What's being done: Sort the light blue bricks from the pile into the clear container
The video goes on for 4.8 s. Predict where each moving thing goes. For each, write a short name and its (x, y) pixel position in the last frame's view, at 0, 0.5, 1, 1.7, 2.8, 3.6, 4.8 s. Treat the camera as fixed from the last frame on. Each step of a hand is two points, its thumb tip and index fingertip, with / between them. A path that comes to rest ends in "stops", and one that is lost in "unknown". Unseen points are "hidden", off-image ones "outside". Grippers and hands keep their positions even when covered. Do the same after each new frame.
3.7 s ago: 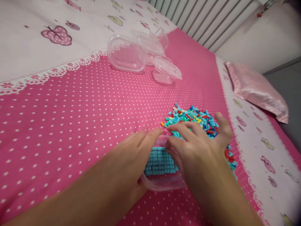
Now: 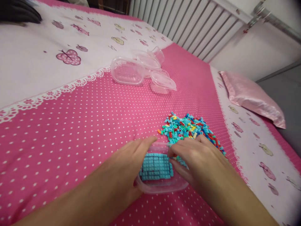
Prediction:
right hand: (175, 154)/(174, 164) (179, 159)/(172, 163) (178, 154)/(174, 165) (176, 153)/(171, 160) (175, 150)/(170, 160) (176, 151)/(171, 160) (182, 160)/(176, 164)

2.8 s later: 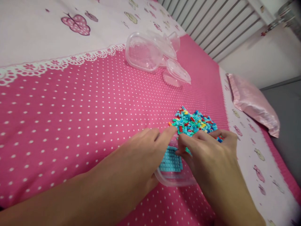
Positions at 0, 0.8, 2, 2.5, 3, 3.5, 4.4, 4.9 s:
clear plastic container with rows of light blue bricks: (173, 161) (173, 161) (178, 159) (175, 159) (174, 159) (170, 155) (179, 159) (174, 160)
left hand: (159, 165)/(179, 142) (158, 165)/(178, 143) (170, 161)/(189, 138) (162, 164)/(173, 131) (161, 166)/(172, 131) (154, 159)/(171, 128) (166, 170)/(180, 135) (172, 169)/(182, 149)
right hand: (189, 143)/(181, 152) (190, 144)/(182, 152) (193, 153)/(187, 157) (194, 159)/(182, 156) (197, 155)/(188, 156) (195, 121)/(190, 116) (190, 132)/(185, 136) (170, 151)/(163, 153)

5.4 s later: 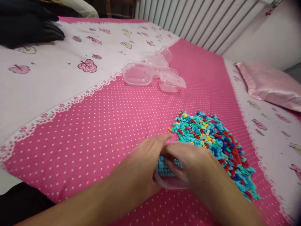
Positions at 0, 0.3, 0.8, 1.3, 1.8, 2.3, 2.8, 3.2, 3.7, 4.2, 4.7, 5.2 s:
clear plastic container with rows of light blue bricks: (173, 167) (173, 167) (172, 168) (172, 168) (172, 167) (172, 167) (178, 163) (178, 160) (178, 161) (179, 163) (177, 164) (175, 165)
left hand: (171, 176)/(178, 141) (171, 176)/(179, 142) (169, 175)/(178, 142) (166, 174)/(177, 142) (167, 175)/(177, 141) (171, 176)/(178, 144) (170, 173)/(173, 138) (174, 167)/(172, 136) (169, 169)/(174, 137) (170, 173)/(174, 136) unknown
right hand: (171, 158)/(162, 160) (171, 157)/(162, 160) (170, 158)/(163, 159) (168, 157)/(161, 158) (169, 155)/(162, 158) (168, 157)/(161, 159) (215, 133)/(209, 131) (197, 130)/(192, 129) (193, 130)/(187, 134) (195, 131)/(192, 131) (184, 151)/(176, 155) (183, 155)/(178, 163)

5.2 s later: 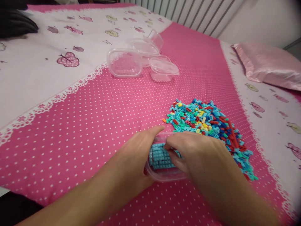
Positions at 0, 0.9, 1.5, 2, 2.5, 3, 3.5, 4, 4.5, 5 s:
clear plastic container with rows of light blue bricks: (168, 158) (166, 159) (166, 159) (165, 159) (166, 159) (166, 159) (167, 154) (167, 150) stops
left hand: (167, 168)/(168, 136) (167, 165)/(175, 134) (167, 168)/(171, 149) (165, 166)/(173, 137) (166, 166)/(172, 145) (165, 165)/(175, 133) (156, 178)/(159, 127) (132, 135)/(142, 108) (164, 85)/(146, 45) (159, 94)/(152, 64)
right hand: (177, 147)/(172, 155) (171, 146)/(166, 153) (175, 149)/(168, 154) (174, 150)/(164, 151) (174, 151)/(167, 155) (172, 147)/(163, 147) (244, 80)/outside (274, 141)/(299, 140) (265, 138)/(288, 138) unknown

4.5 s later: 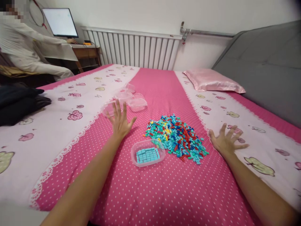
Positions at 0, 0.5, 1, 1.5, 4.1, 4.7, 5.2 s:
left hand: (138, 118)/(124, 102) (139, 122)/(130, 107) (138, 122)/(130, 108) (133, 122)/(131, 117) (133, 127)/(130, 123) (137, 124)/(135, 123) (141, 123)/(136, 125)

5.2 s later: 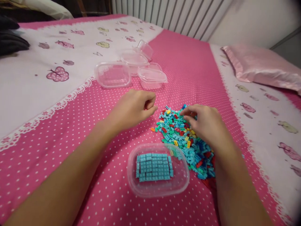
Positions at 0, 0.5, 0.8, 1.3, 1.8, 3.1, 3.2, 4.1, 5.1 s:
left hand: (152, 108)/(143, 111) (151, 116)/(152, 117) (152, 116)/(153, 116) (157, 121)/(156, 119) (158, 119)/(156, 119) (159, 135)/(158, 139) (158, 136)/(156, 140) (142, 149)/(142, 152) (134, 159)/(138, 146)
right hand: (185, 117)/(180, 116) (183, 117)/(181, 117) (183, 116)/(181, 115) (181, 114)/(178, 114) (182, 120)/(181, 120) (169, 135)/(164, 138) (170, 136)/(164, 139) (159, 169)/(154, 171) (150, 155)/(148, 161)

